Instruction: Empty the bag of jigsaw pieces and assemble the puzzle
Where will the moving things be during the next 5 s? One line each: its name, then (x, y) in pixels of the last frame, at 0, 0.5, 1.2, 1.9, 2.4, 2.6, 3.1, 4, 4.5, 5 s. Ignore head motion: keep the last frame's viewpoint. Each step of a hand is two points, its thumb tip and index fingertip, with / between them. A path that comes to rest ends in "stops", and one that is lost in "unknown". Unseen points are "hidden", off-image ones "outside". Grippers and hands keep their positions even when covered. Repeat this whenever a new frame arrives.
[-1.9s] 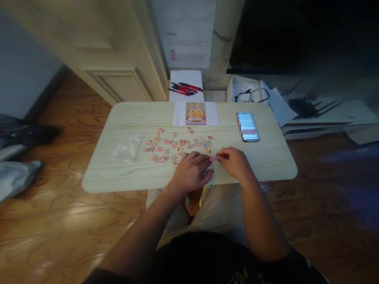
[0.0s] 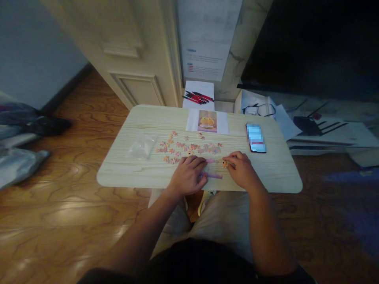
yellow puzzle section with a black eye: (226, 165) (224, 164) (217, 168) (213, 167) (211, 167) hidden hidden hidden hidden hidden
left hand: (206, 175)/(209, 164) (205, 174)/(209, 162) (206, 174)/(210, 161) (205, 177)/(209, 169) (206, 177)/(210, 169) (207, 181)/(212, 171) (207, 179)/(209, 170) (168, 174)/(171, 171) (160, 174)/(164, 169) (164, 177)/(168, 166)
right hand: (230, 163)/(223, 159) (231, 165)/(225, 161) (220, 168)/(217, 166) (223, 166)/(220, 164) (219, 168)/(215, 167) (221, 165)/(215, 161) (221, 165)/(216, 160) (178, 154)/(175, 155) (175, 160)/(172, 159) (177, 164)/(172, 162)

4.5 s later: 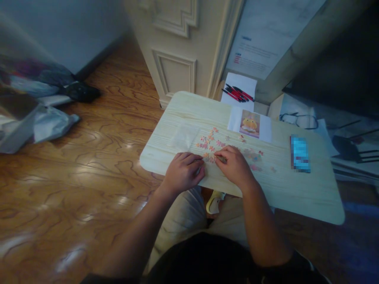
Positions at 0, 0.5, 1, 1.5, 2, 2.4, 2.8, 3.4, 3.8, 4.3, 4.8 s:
left hand: (202, 169)/(205, 165) (205, 174)/(210, 163) (206, 174)/(208, 163) (207, 175)/(209, 164) (206, 176)/(209, 164) (208, 182)/(213, 164) (211, 180)/(215, 164) (228, 177)/(230, 160) (233, 170)/(236, 154) (235, 153)/(234, 149) (233, 152)/(230, 149)
right hand: (217, 158)/(213, 157) (219, 163)/(214, 160) (220, 164)/(214, 162) (218, 163)/(216, 163) (222, 163)/(220, 163) (228, 166)/(224, 163) (234, 166)/(232, 164) (232, 165)/(234, 150) (244, 162)/(241, 154) (274, 160)/(269, 154) (281, 165)/(277, 160)

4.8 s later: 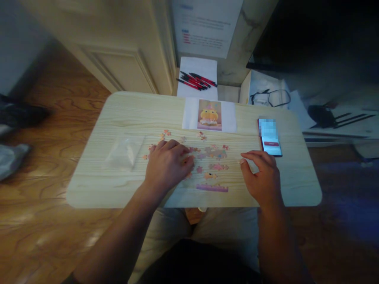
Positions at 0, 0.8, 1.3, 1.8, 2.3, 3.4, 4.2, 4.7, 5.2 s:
pink-orange puzzle piece: hidden (194, 163) (214, 175) (245, 184) (248, 185) stops
left hand: (190, 158)/(188, 154) (190, 165)/(193, 165) (209, 180)/(215, 176) (245, 208)/(247, 196) (185, 210)/(190, 203) (178, 187)/(176, 162) (178, 190)/(180, 177) (182, 189)/(183, 168) (176, 187)/(176, 175)
right hand: (246, 161)/(241, 156) (198, 166)/(192, 162) (217, 177)/(212, 173) (253, 183)/(249, 180) (206, 193)/(198, 190) (197, 187)/(190, 168) (200, 192)/(195, 177) (205, 179)/(206, 160) (202, 182)/(195, 170)

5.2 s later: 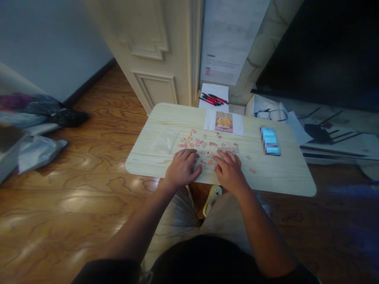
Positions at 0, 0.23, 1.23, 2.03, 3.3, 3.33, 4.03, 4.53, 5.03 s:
small pink puzzle piece: hidden hidden hidden hidden (240, 164) (239, 164) (246, 162) (254, 169) (248, 168)
left hand: (200, 166)/(199, 158) (197, 166)/(198, 159) (177, 157)/(181, 155) (183, 158)/(183, 151) (229, 173)/(232, 159) (229, 173)/(231, 159) (229, 176)/(231, 164) (243, 188)/(244, 172) (241, 184)/(243, 171)
right hand: (218, 166)/(213, 157) (219, 167)/(215, 157) (198, 172)/(191, 168) (193, 147)/(190, 148) (242, 163)/(238, 161) (241, 163)/(238, 161) (248, 162)/(245, 160) (257, 169)/(254, 166) (248, 167)/(247, 166)

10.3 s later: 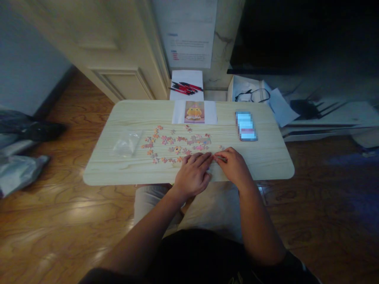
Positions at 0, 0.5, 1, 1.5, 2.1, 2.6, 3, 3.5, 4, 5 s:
left hand: (208, 175)/(216, 157) (207, 175)/(215, 160) (201, 174)/(209, 161) (201, 173)/(206, 169) (185, 171)/(188, 156) (176, 172)/(179, 163) (167, 175)/(170, 165) (152, 177)/(156, 168) (152, 176)/(154, 168) (194, 181)/(199, 169)
right hand: (217, 158)/(214, 156) (217, 158)/(215, 157) (218, 158)/(216, 157) (213, 159)/(211, 156) (198, 162)/(194, 157) (189, 150)/(185, 147) (174, 148)/(170, 145) (150, 143)/(149, 141) (153, 145)/(150, 144) (200, 153)/(195, 152)

